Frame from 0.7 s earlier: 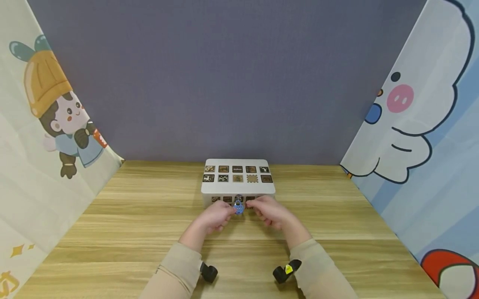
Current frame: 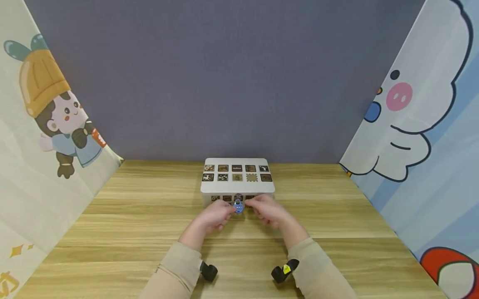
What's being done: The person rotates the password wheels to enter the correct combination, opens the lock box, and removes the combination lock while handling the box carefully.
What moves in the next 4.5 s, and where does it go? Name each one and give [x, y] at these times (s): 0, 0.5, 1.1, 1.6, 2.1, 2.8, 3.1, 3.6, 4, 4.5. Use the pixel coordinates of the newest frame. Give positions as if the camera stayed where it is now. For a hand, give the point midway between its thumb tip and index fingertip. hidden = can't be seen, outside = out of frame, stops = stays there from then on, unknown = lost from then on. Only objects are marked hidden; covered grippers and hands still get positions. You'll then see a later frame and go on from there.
right hand: [247, 206] [243, 209] [241, 212] [240, 213] [240, 212] [240, 213] [240, 213] [241, 213] [243, 211] [245, 207]

